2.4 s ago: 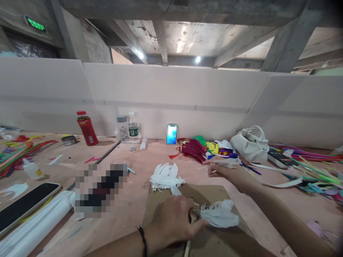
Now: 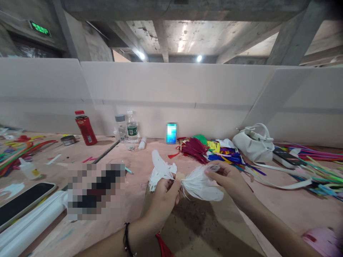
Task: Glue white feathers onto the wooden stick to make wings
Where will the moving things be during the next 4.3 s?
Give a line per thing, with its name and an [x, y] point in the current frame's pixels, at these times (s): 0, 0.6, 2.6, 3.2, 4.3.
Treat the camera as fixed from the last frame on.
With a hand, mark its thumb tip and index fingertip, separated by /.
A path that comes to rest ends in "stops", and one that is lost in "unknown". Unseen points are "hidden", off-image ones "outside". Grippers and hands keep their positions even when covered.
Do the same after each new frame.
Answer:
single white feather: [200, 175] [202, 173] [200, 171] [203, 172] [194, 176]
left hand: [183, 177]/[178, 193] [181, 174]/[177, 191] [181, 177]/[179, 192] [187, 181]/[186, 195] [184, 183]/[181, 195]
right hand: [205, 170]/[206, 170] [205, 171]/[202, 166] [204, 171]/[202, 168] [203, 170]/[203, 171] [171, 136]/[172, 130]

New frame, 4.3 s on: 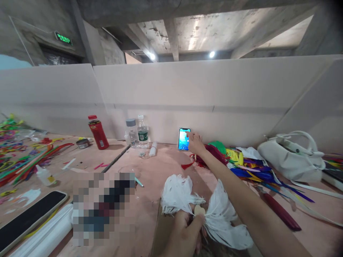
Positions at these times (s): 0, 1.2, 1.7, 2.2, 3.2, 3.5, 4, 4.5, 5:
wooden stick with feather wings and red tassel: [199, 215] [199, 216] [204, 215] [219, 231] [220, 235] [221, 234] [217, 228] [218, 228] [214, 226]
single white feather: [219, 201] [226, 200] [231, 192] [239, 198] [254, 211] [252, 209] [246, 204] [245, 204] [240, 200]
left hand: [207, 209]/[202, 223] [208, 209]/[203, 222] [215, 209]/[214, 230] [226, 225]/[229, 239] [230, 226]/[228, 246] [235, 228]/[229, 248] [227, 218]/[228, 243] [229, 220]/[229, 243] [223, 215]/[223, 239]
right hand: [185, 142]/[186, 135] [237, 215]/[224, 211] [224, 218]/[217, 213] unknown

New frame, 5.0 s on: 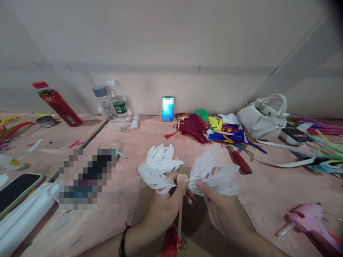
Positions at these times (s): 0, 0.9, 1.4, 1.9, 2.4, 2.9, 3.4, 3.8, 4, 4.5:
wooden stick with feather wings and red tassel: [182, 186] [181, 183] [182, 184] [182, 185] [182, 186] [181, 187] [178, 187] [184, 186] [186, 191] [181, 224]
single white feather: [207, 162] [206, 160] [207, 165] [206, 162] [205, 168] [204, 167] [201, 167] [211, 157] [215, 160] [182, 199]
left hand: [190, 177]/[189, 193] [188, 176]/[188, 193] [191, 177]/[189, 193] [190, 176]/[189, 193] [191, 178]/[188, 190] [190, 177]/[189, 191] [187, 178]/[184, 188] [187, 181]/[187, 178] [187, 184]/[177, 165] [185, 177]/[185, 180]
right hand: [198, 180]/[198, 178] [216, 166]/[218, 163] [211, 160]/[212, 160] [221, 153]/[218, 155] [207, 161]/[206, 163] [207, 159]/[206, 163] [204, 164]/[202, 166] [218, 156]/[217, 159] [225, 162]/[220, 163] [189, 221]/[178, 218]

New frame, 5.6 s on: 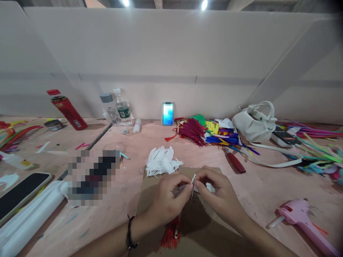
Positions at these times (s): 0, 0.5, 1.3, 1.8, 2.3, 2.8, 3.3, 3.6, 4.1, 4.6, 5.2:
single white feather: [186, 191] [186, 189] [179, 196] [186, 197] [173, 212] [173, 210] [173, 212] [170, 217] [179, 206] stops
left hand: [193, 184]/[193, 192] [190, 182]/[192, 188] [189, 178]/[188, 186] [193, 186]/[196, 188] [197, 185]/[194, 190] [193, 183]/[194, 188] [187, 186]/[188, 194] [186, 189]/[184, 195] [189, 183]/[188, 191] [192, 185]/[191, 194] [190, 185]/[188, 195]
right hand: [196, 181]/[196, 187] [198, 177]/[194, 180] [196, 179]/[197, 189] [196, 178]/[194, 181] [196, 181]/[194, 186] [193, 180]/[191, 183] [194, 185]/[191, 188] [195, 185]/[191, 188] stops

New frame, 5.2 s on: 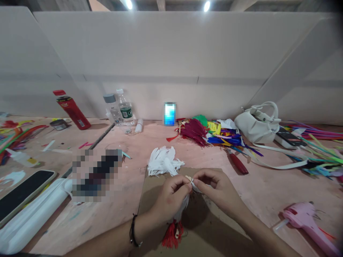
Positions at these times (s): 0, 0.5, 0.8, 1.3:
right hand: [194, 180]/[192, 185] [200, 180]/[198, 183] [201, 179]/[202, 190] [193, 180]/[198, 192]

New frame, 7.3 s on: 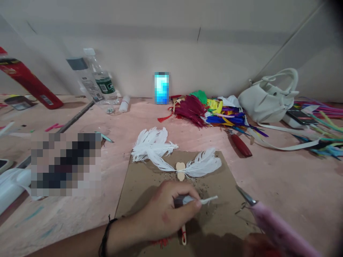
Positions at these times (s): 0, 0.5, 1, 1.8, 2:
single white feather: [190, 202] [199, 196] [199, 222] [310, 147] [270, 138]
left hand: [202, 202]/[198, 213] [200, 201]/[201, 207] [209, 219]/[212, 211] [184, 186]/[176, 190] [177, 178]/[172, 185]

